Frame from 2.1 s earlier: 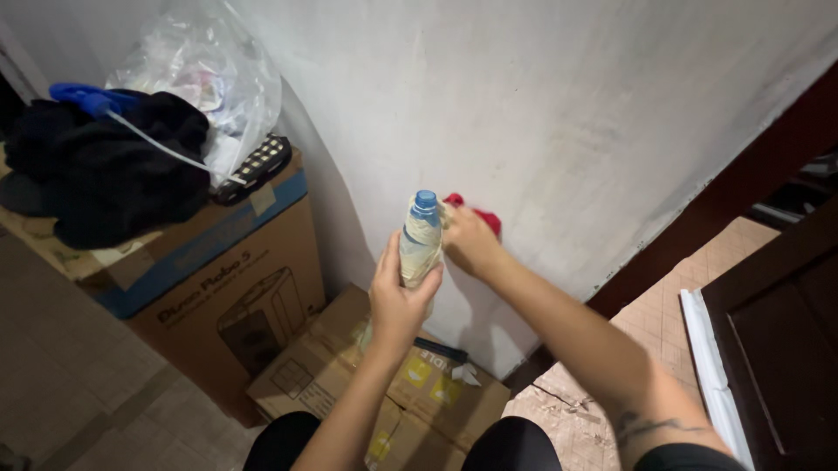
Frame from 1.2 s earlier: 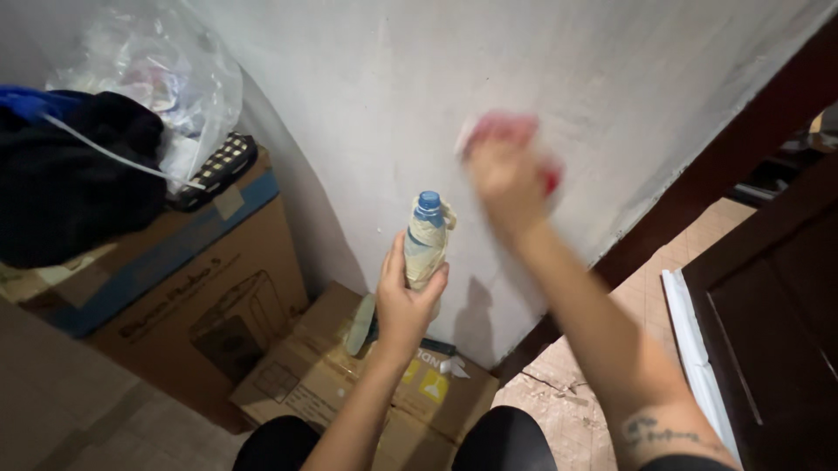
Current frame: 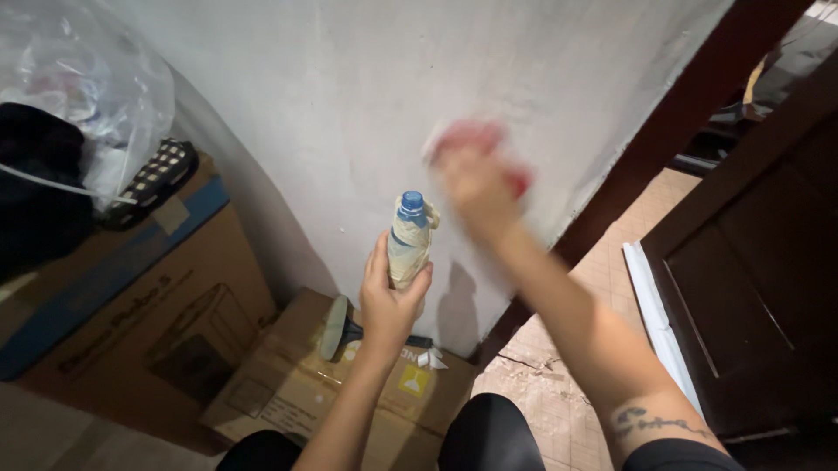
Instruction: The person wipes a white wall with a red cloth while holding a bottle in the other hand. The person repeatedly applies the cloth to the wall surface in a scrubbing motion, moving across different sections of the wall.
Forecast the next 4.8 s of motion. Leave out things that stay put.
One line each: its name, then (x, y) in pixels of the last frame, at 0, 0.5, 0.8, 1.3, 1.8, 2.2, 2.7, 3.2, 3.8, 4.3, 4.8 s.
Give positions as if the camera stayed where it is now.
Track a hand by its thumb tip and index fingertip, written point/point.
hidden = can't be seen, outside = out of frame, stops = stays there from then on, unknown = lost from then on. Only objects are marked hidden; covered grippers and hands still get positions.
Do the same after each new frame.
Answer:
tape-wrapped plastic bottle with blue neck: (410, 241) (406, 238) (362, 230) (314, 242) (307, 239) (306, 243) (317, 258) (315, 263) (341, 265) (378, 269) (412, 282)
red patterned cloth: (479, 150) (495, 91) (462, 127) (358, 132) (348, 173) (348, 162) (368, 155) (359, 118) (452, 129) (527, 146) (593, 177)
left hand: (428, 267)/(390, 227) (423, 264)/(385, 223) (384, 257)/(343, 220) (336, 267)/(297, 235) (328, 259)/(288, 231) (331, 265)/(291, 237) (335, 277)/(296, 251) (337, 283)/(298, 256) (360, 288)/(325, 256) (395, 294)/(365, 259) (425, 309)/(398, 274)
right hand: (453, 173)/(445, 157) (459, 123)/(454, 107) (430, 149)/(429, 141) (329, 142)/(317, 124) (318, 200)/(303, 186) (333, 175)/(316, 157) (358, 168)/(355, 156) (341, 152)/(336, 139) (422, 189)/(416, 157) (464, 229)/(465, 209) (537, 216)/(537, 218)

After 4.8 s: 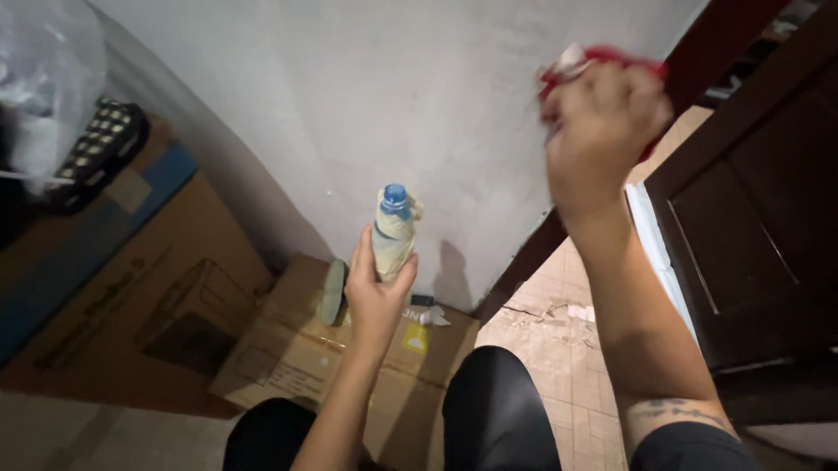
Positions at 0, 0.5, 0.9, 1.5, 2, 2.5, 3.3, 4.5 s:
tape-wrapped plastic bottle with blue neck: (393, 233) (422, 240) (403, 233) (354, 233) (325, 248) (347, 273) (348, 284) (303, 279)
red patterned cloth: (602, 76) (600, 126) (536, 177) (476, 64) (403, 201) (427, 269) (423, 289) (329, 237)
left hand: (412, 262)/(376, 225) (441, 268)/(405, 229) (425, 261)/(388, 220) (377, 259)/(333, 221) (350, 274)/(304, 241) (360, 296)/(328, 263) (364, 283)/(373, 266) (319, 291)/(286, 275)
right hand: (535, 137)/(535, 139) (551, 164)/(557, 158) (514, 181)/(512, 161) (436, 112)/(424, 83) (370, 223)/(353, 207) (438, 247)/(422, 238) (434, 269)/(426, 258) (320, 257)/(298, 234)

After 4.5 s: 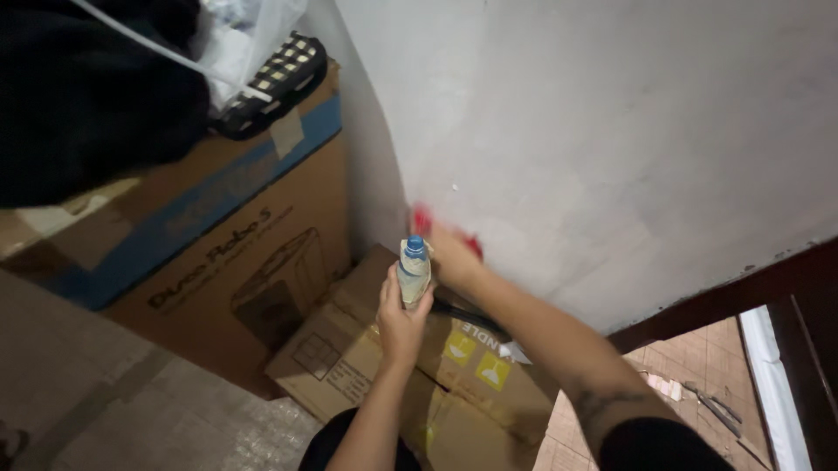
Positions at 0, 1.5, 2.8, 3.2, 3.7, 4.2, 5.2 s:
tape-wrapped plastic bottle with blue neck: (414, 271) (451, 285) (528, 316) (539, 317) (547, 320) (537, 321) (557, 346)
red patterned cloth: (446, 232) (593, 183) (734, 293) (586, 336) (626, 331) (586, 349) (585, 367)
low cardboard box with yellow labels: (419, 379) (419, 379) (419, 379) (419, 379) (419, 379) (419, 379) (398, 390)
left hand: (428, 288)/(397, 262) (459, 307)/(438, 271) (536, 338)/(520, 299) (545, 343)/(525, 300) (552, 344)/(539, 304) (548, 348)/(528, 306) (513, 378)/(519, 346)
right hand: (429, 251)/(415, 220) (557, 231)/(555, 203) (719, 330)/(735, 289) (561, 337)/(556, 322) (605, 337)/(600, 323) (597, 344)/(589, 318) (551, 343)/(563, 314)

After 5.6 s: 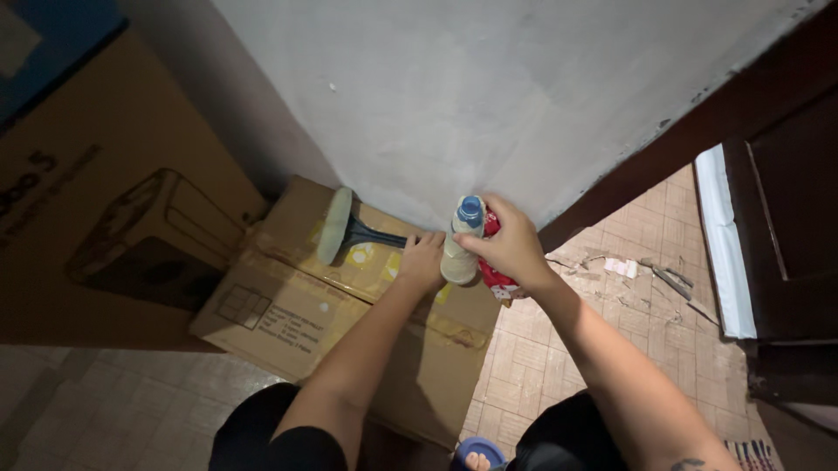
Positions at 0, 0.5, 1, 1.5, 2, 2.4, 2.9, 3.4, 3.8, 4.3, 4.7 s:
tape-wrapped plastic bottle with blue neck: (463, 241) (419, 224) (368, 202) (436, 215) (370, 221) (349, 229) (363, 232) (368, 231) (368, 233) (383, 232) (383, 226)
red patterned cloth: (495, 262) (452, 241) (400, 217) (472, 233) (401, 240) (411, 210) (429, 182) (442, 184) (460, 193) (411, 190) (497, 160)
low cardboard box with yellow labels: (347, 307) (354, 321) (352, 348) (325, 360) stops
left hand: (450, 264)/(450, 245) (448, 270)/(443, 250) (454, 298)/(441, 282) (432, 282)/(410, 254) (390, 252)/(367, 220) (367, 251)/(343, 225) (377, 255)/(354, 228) (381, 253)/(358, 223) (381, 256)/(358, 224) (395, 257)/(372, 225) (396, 251)/(373, 218)
right hand: (458, 237)/(472, 202) (413, 220)/(423, 187) (365, 202)/(377, 171) (437, 212)/(443, 181) (392, 216)/(388, 186) (415, 222)/(409, 200) (416, 210)/(401, 182) (431, 208)/(408, 182) (452, 220)/(430, 197) (407, 223)/(389, 207) (505, 172)/(499, 159)

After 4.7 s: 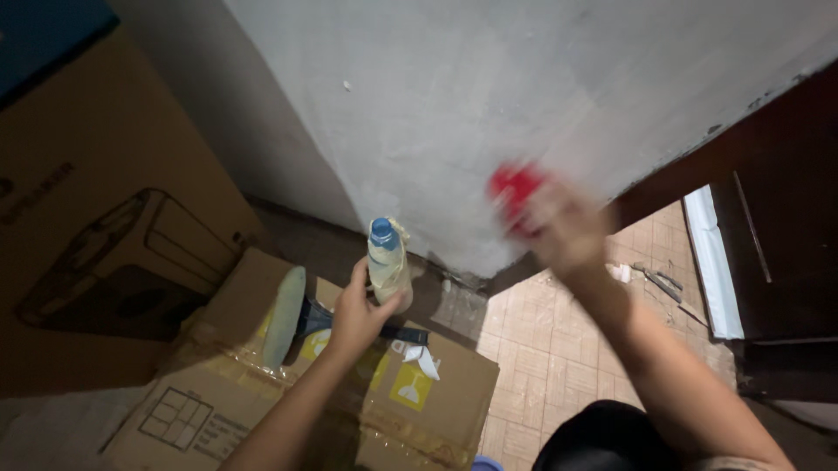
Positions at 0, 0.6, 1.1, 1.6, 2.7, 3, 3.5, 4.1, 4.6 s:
tape-wrapped plastic bottle with blue neck: (388, 264) (417, 262) (416, 260) (408, 260) (412, 271) (411, 270) (416, 272) stops
red patterned cloth: (520, 196) (578, 170) (556, 179) (512, 215) (473, 256) (464, 262) (469, 273) (486, 255) (492, 250)
left hand: (403, 293)/(375, 256) (429, 295)/(406, 256) (428, 292)/(403, 254) (420, 288)/(394, 251) (424, 300)/(397, 262) (424, 301)/(400, 265) (428, 302)/(403, 266) (429, 301)/(407, 264) (431, 302)/(409, 263)
right hand: (528, 209)/(523, 197) (571, 189)/(568, 187) (532, 193)/(542, 194) (501, 237)/(495, 220) (492, 250)/(485, 237) (488, 258)/(476, 247) (489, 259)/(483, 251) (504, 246)/(496, 237) (505, 245)/(498, 236)

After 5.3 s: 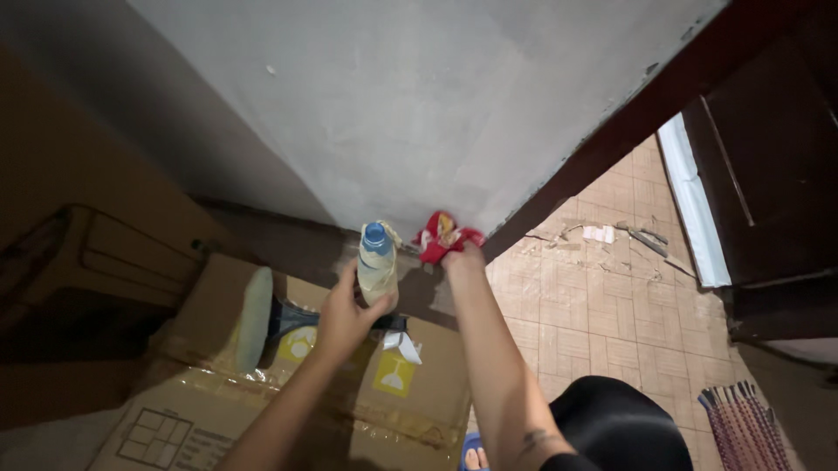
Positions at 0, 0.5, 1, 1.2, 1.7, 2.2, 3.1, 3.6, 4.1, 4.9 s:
tape-wrapped plastic bottle with blue neck: (377, 264) (374, 264) (354, 255) (318, 242) (261, 245) (300, 261) (275, 253) (224, 213) (186, 191) (194, 200)
red patterned cloth: (446, 237) (456, 238) (441, 226) (407, 232) (372, 240) (344, 239) (355, 247) (286, 180) (257, 202) (265, 204)
left hand: (389, 293)/(362, 255) (384, 293)/(355, 255) (369, 288)/(338, 251) (348, 273)/(312, 242) (292, 274)/(248, 247) (310, 298)/(272, 259) (280, 290)/(249, 246) (256, 247)/(203, 209) (212, 237)/(148, 184) (217, 244)/(166, 209)
right hand: (466, 214)/(458, 206) (482, 211)/(474, 204) (461, 215)/(451, 201) (432, 219)/(415, 206) (390, 195)/(359, 189) (343, 218)/(325, 191) (368, 199)/(345, 198) (303, 179)/(284, 155) (241, 175)/(222, 153) (249, 178)/(231, 154)

